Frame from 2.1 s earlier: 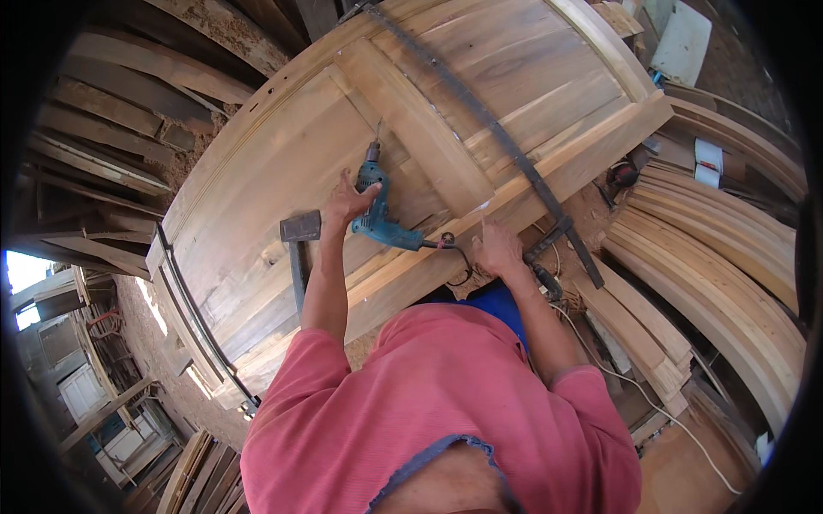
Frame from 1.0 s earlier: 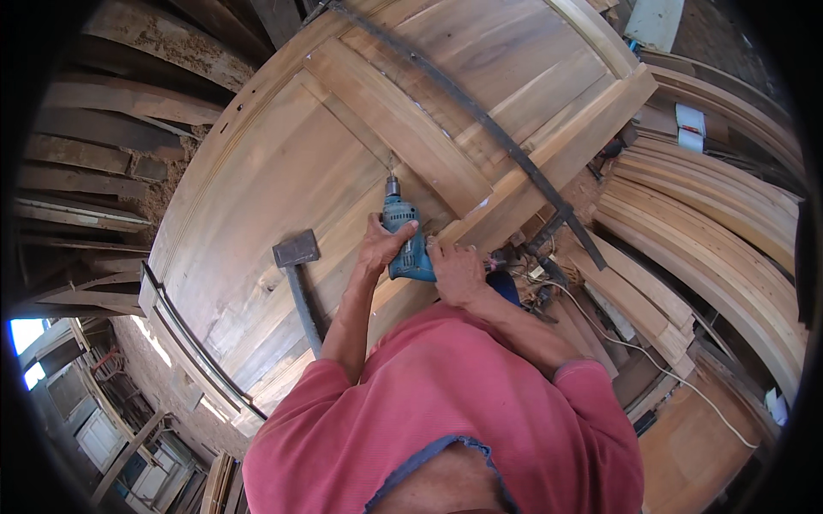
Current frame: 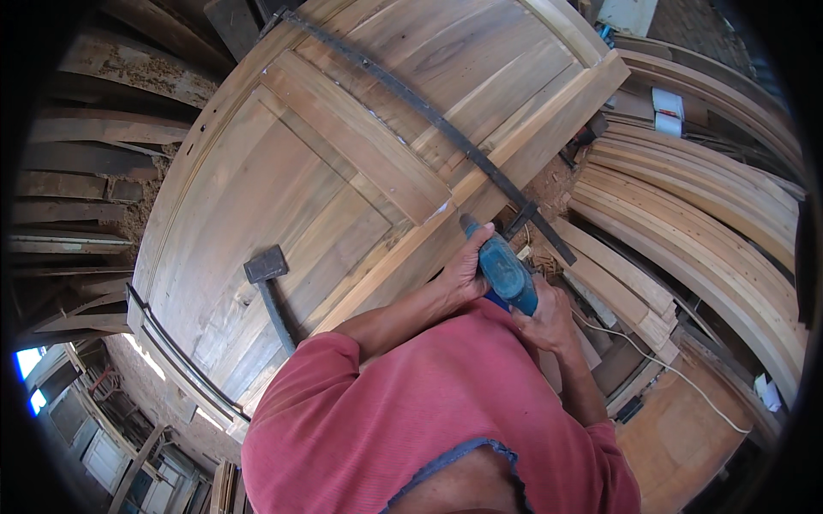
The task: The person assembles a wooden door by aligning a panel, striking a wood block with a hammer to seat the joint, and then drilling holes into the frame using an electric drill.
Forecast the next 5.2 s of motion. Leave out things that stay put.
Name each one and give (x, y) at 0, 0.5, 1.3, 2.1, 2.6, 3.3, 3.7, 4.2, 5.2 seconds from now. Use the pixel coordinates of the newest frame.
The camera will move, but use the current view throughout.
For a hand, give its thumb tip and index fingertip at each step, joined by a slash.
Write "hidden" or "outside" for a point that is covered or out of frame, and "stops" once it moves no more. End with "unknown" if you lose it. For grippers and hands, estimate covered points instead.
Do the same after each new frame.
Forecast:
teal corded electric drill: (505, 270) (548, 220) (649, 337) (567, 441) (571, 473) (556, 496) (538, 480) (577, 457) (576, 412)
left hand: (488, 224)/(496, 236) (554, 158)/(554, 164) (659, 322)/(663, 301) (528, 334)/(529, 336) (620, 332)/(621, 337) (711, 403)/(725, 383) (507, 322)/(503, 314) (642, 365)/(631, 361) (577, 369)/(559, 369)
right hand: (518, 308)/(529, 291) (539, 273)/(559, 248) (606, 355)/(612, 347) (554, 442)/(557, 438) (553, 470)/(560, 469) (545, 487)/(549, 487) (525, 474)/(529, 472) (562, 456)/(566, 452) (549, 421)/(552, 418)

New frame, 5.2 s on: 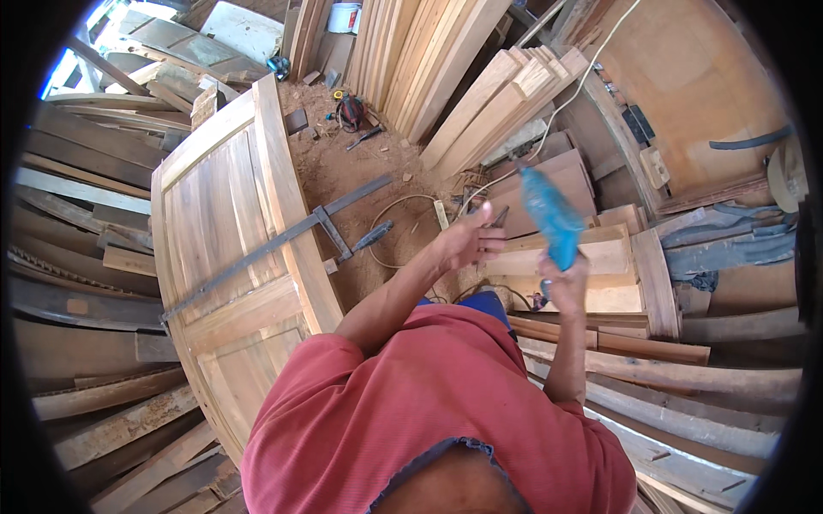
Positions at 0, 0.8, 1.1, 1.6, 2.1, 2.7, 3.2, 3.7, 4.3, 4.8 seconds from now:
teal corded electric drill: (550, 216) (422, 264) (386, 320) (270, 417) (350, 342) (416, 282) (453, 261) (441, 267) (346, 275) (312, 270)
left hand: (486, 204)/(497, 222) (348, 247)/(392, 204) (287, 340)/(325, 244) (212, 470)/(199, 391) (280, 371)/(296, 303) (376, 265)/(391, 249) (419, 244)/(440, 235) (404, 252)/(422, 241) (308, 270)/(327, 263) (285, 269)/(300, 267)
right hand: (545, 257)/(547, 251) (467, 291)/(455, 264) (440, 263)/(440, 229) (505, 169)/(504, 179) (600, 18)/(585, 28) (510, 267)/(498, 219) (486, 276)/(483, 255) (476, 282)/(469, 263) (372, 289)/(367, 272) (329, 280)/(331, 262)

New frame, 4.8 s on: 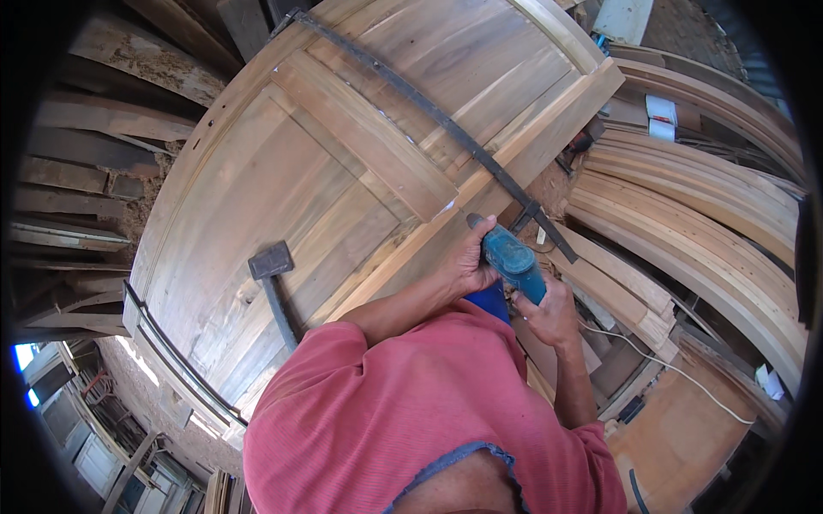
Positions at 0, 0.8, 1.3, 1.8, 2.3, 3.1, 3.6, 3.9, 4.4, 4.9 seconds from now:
teal corded electric drill: (511, 258) (512, 253) (510, 249) (515, 233) (517, 234) (513, 239) (507, 231) (503, 237) stops
left hand: (492, 215)/(499, 230) (493, 213)/(499, 226) (489, 209)/(498, 223) (483, 199)/(501, 211) (492, 200)/(503, 213) (488, 204)/(502, 216) (485, 195)/(496, 209) (474, 202)/(500, 214) (480, 208)/(503, 220) (477, 209)/(502, 220)
right hand: (518, 295)/(528, 281) (521, 288)/(530, 276) (522, 283)/(532, 270) (540, 265)/(545, 253) (542, 265)/(543, 254) (535, 270)/(541, 259) (538, 261)/(543, 247) (533, 270)/(539, 247) (530, 281)/(539, 257) (534, 273)/(542, 252)

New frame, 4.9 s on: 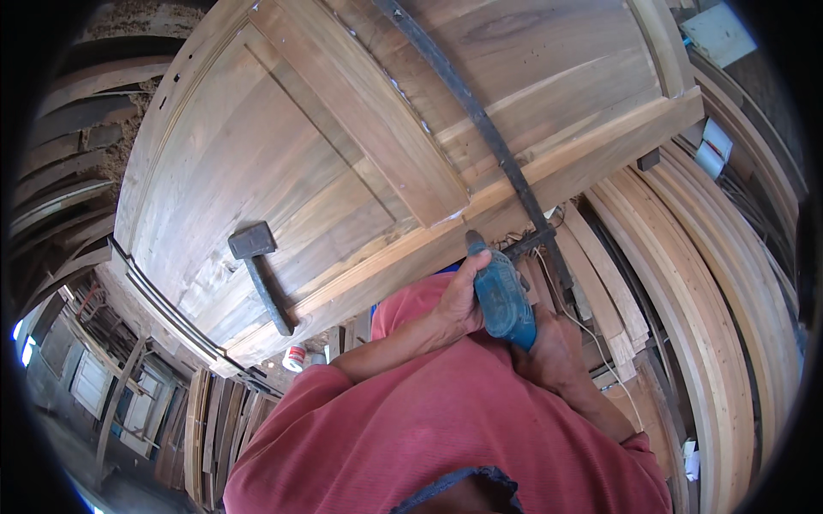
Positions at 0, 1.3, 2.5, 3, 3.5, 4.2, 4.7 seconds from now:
teal corded electric drill: (502, 297) (505, 294) (497, 275) (500, 268) (497, 308) (489, 308) (488, 306)
left hand: (484, 249)/(508, 260) (496, 260)/(516, 263) (483, 241)/(506, 246) (483, 233)/(506, 236) (483, 267)/(501, 269) (476, 270)/(491, 273) (474, 269)/(491, 273)
right hand: (517, 344)/(534, 321) (531, 339)/(542, 310) (523, 297)/(534, 280) (522, 301)/(536, 274) (515, 354)/(529, 326) (503, 350)/(521, 325) (498, 354)/(519, 327)

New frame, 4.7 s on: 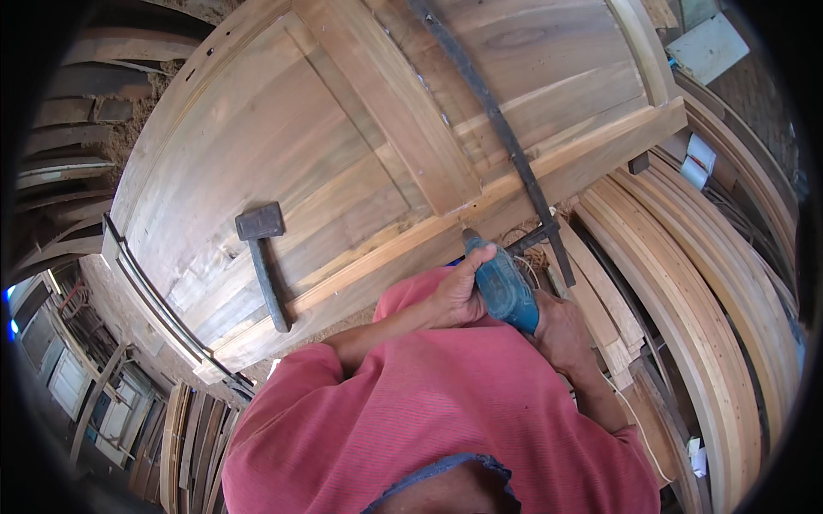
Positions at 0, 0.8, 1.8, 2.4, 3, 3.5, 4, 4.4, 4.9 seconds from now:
teal corded electric drill: (504, 285) (497, 285) (497, 284) (497, 287) (497, 282) (493, 276) (485, 261) (509, 287) (571, 247)
left hand: (490, 249)/(504, 255) (483, 244)/(502, 252) (480, 247)/(506, 252) (487, 247)/(501, 254) (484, 247)/(510, 257) (479, 240)/(504, 251) (469, 228)/(494, 237) (497, 247)/(514, 254) (452, 222)/(428, 181)
right hand: (516, 333)/(535, 305) (517, 326)/(534, 305) (527, 317)/(536, 302) (521, 327)/(531, 304) (522, 323)/(533, 297) (522, 308)/(531, 290) (518, 284)/(524, 274) (533, 325)/(543, 305) (568, 295)/(571, 286)

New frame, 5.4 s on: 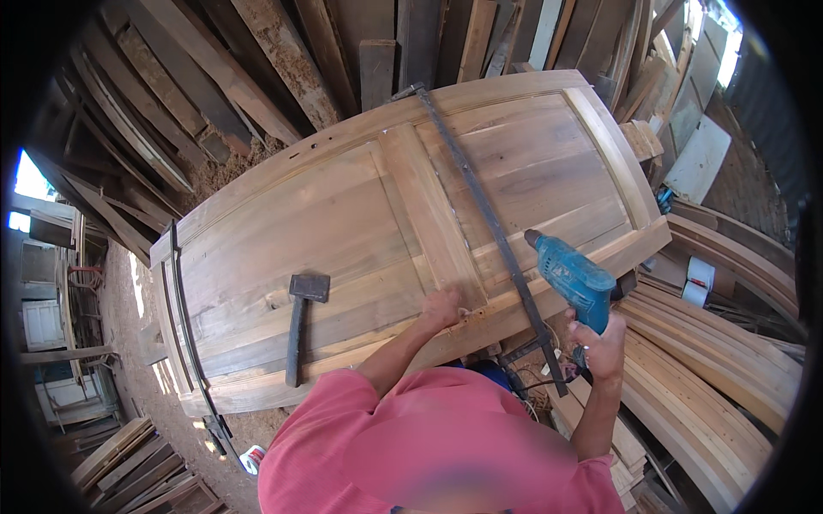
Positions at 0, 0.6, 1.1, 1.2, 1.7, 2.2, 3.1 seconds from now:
teal corded electric drill: (575, 276) (463, 78) (414, 63) (412, 63) (414, 70) (407, 77) (394, 76)
left hand: (467, 314)/(453, 296) (460, 162)/(424, 120) (419, 92)/(401, 60) (417, 89)/(402, 61) (420, 95)/(407, 65) (397, 138)/(365, 123) (372, 157)/(355, 141)
right hand: (574, 326)/(575, 314) (492, 93)/(503, 88) (417, 71)/(427, 71) (415, 72)/(426, 71) (417, 75)/(428, 74) (421, 75)/(430, 71) (406, 79)/(416, 73)

